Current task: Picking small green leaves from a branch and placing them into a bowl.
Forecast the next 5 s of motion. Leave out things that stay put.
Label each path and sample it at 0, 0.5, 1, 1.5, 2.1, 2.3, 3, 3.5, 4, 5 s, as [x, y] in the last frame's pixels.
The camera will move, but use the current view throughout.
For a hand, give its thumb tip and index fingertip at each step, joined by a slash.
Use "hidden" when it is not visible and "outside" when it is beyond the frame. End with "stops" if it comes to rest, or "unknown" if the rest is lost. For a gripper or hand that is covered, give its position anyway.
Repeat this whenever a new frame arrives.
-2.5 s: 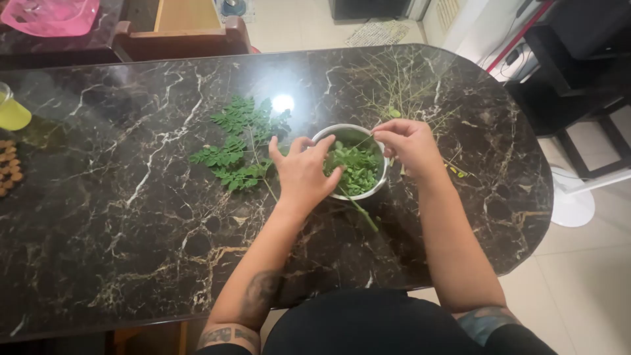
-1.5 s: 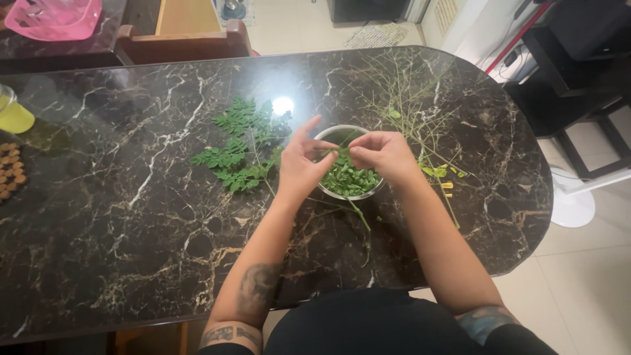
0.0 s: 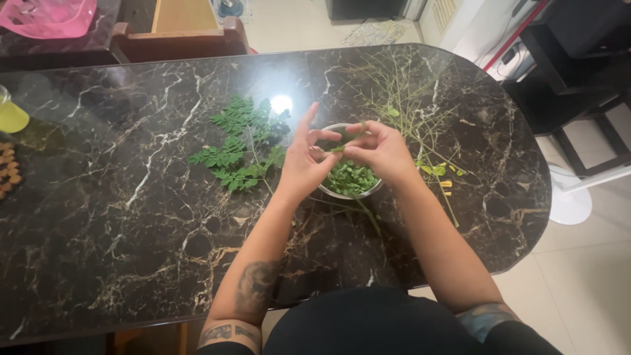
thin, mostly stripped green stem: [341, 179] [339, 182] [336, 185] [336, 185] [345, 170] [343, 171] [344, 174] [341, 171] [335, 179] [337, 163]
left hand: [336, 156]/[311, 104] [338, 160]/[317, 108] [349, 148]/[347, 144] [333, 135]/[331, 130] [338, 164]/[335, 145] [343, 162]/[337, 133] [343, 165]/[337, 128] [328, 152]/[325, 117] [320, 150]/[315, 113] [336, 171]/[325, 134]
right hand: [348, 150]/[347, 131] [367, 139]/[369, 120] [364, 145]/[364, 129] [341, 175]/[339, 150] [362, 159]/[361, 142] [350, 164]/[348, 141] [352, 154]/[354, 122] [349, 162]/[350, 123] [351, 159]/[342, 133] [355, 147]/[360, 114]

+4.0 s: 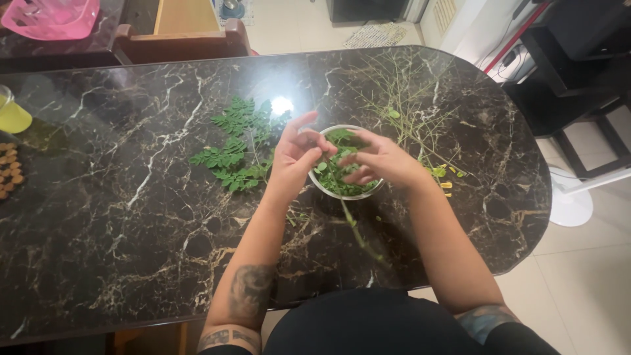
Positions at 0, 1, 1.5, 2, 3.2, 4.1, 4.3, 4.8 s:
thin, mostly stripped green stem: [335, 179] [337, 164] [329, 168] [338, 159] [329, 162] [327, 163] stops
left hand: [320, 150]/[315, 113] [336, 172]/[325, 135] [341, 150]/[344, 150] [352, 146]/[348, 136] [340, 149]/[334, 144] [335, 153]/[334, 151] [335, 151]/[332, 149] [336, 144]/[335, 141]
right hand: [351, 160]/[342, 134] [355, 148]/[360, 115] [384, 134]/[388, 105] [359, 137]/[365, 107] [359, 130]/[366, 99] [363, 127]/[377, 99] [368, 124]/[370, 115] [365, 134]/[364, 124]

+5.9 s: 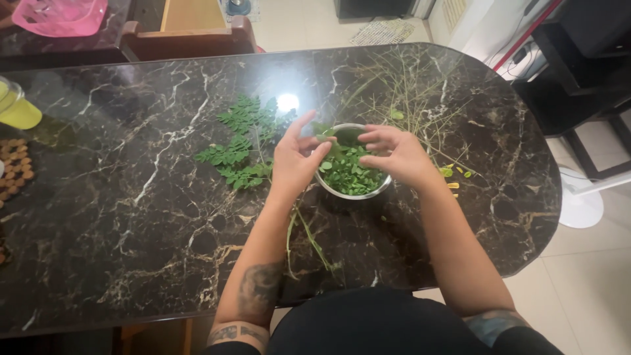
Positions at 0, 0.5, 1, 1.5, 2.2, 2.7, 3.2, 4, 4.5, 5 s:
thin, mostly stripped green stem: [314, 163] [325, 167] [327, 167] [334, 168] [339, 181] [335, 183] [335, 182] [334, 183] [327, 185] [340, 182]
left hand: [329, 145]/[313, 111] [345, 153]/[339, 139] [346, 150]/[345, 142] [348, 154]/[343, 138] [348, 162]/[344, 136] [346, 163]/[344, 138] [342, 160]/[339, 137] [337, 148]/[331, 130] [352, 157]/[337, 117] [346, 149]/[336, 115]
right hand: [364, 160]/[361, 140] [354, 143]/[353, 134] [359, 148]/[360, 132] [359, 152]/[359, 128] [359, 154]/[362, 119] [366, 144]/[373, 119] [370, 142]/[379, 116] [357, 156]/[371, 111] [359, 152]/[357, 148] [358, 152]/[355, 139]

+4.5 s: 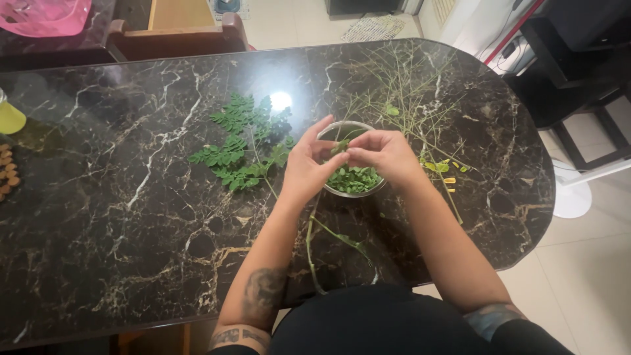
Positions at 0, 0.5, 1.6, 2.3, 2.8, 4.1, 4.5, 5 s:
thin, mostly stripped green stem: [321, 185] [334, 182] [352, 177] [352, 178] [344, 179] [317, 183] [328, 182] [332, 179]
left hand: [345, 156]/[329, 116] [339, 149]/[328, 115] [341, 151]/[328, 119] [341, 152]/[337, 122] [336, 148]/[324, 115] [324, 152]/[303, 120] [338, 147]/[332, 117] [342, 150]/[348, 140]
right hand: [352, 152]/[350, 147] [351, 151]/[348, 138] [354, 150]/[358, 121] [351, 154]/[353, 121] [354, 150]/[355, 117] [338, 144]/[338, 133] [340, 152]/[343, 152] [343, 155]/[348, 152]

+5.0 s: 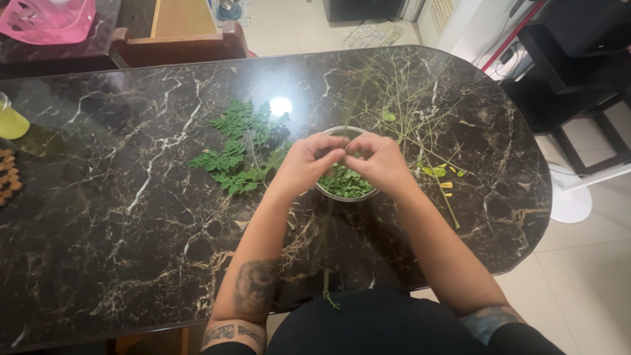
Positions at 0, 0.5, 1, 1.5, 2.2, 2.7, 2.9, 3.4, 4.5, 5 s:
thin, mostly stripped green stem: [332, 182] [340, 183] [350, 184] [356, 183] [344, 188] [344, 188] [344, 188] [340, 189] [427, 152] [427, 152]
leafy green branch: [243, 149] [243, 149] [243, 149] [243, 149] [243, 149] [243, 149] [243, 149] [243, 149] [244, 146] [268, 121]
left hand: [342, 154]/[348, 144] [336, 148]/[330, 136] [343, 146]/[339, 137] [343, 156]/[331, 148] [341, 157]/[326, 150] [344, 160]/[330, 150] [345, 160]/[331, 152] [340, 163]/[327, 154] [261, 147]/[237, 155] [269, 130]/[269, 130]
right hand: [343, 158]/[348, 156] [346, 173]/[344, 161] [346, 147]/[344, 147] [353, 140]/[351, 140] [355, 152]/[356, 126] [353, 157]/[360, 120] [357, 152]/[364, 116] [363, 134]/[379, 103] [436, 137]/[444, 124] [393, 132]/[388, 122]

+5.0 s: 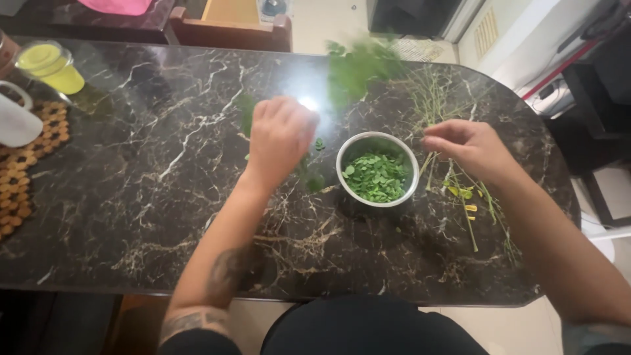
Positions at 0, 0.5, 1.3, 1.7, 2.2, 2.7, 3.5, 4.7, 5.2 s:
leafy green branch: [311, 113] [281, 114] [232, 169] [232, 169] [232, 169] [232, 169] [232, 169] [198, 148] [226, 135]
tiny green leaf sprig: [319, 145] [319, 145] [330, 144] [383, 153] [388, 156] [387, 155] [376, 157] hidden hidden
left hand: [311, 121]/[311, 121] [272, 110]/[271, 117] [313, 152]/[308, 133] [370, 156]/[361, 123] [376, 156]/[361, 114] [375, 157]/[355, 109] [365, 160]/[348, 110] [197, 143]/[192, 140] [228, 137]/[223, 132]
right hand: [429, 143]/[425, 133] [375, 124]/[373, 108] [345, 141]/[341, 131] [391, 159]/[381, 146] [397, 157]/[394, 152] [386, 172]/[378, 134] [380, 160]/[378, 155] [258, 163]/[241, 159] [309, 121]/[302, 120]

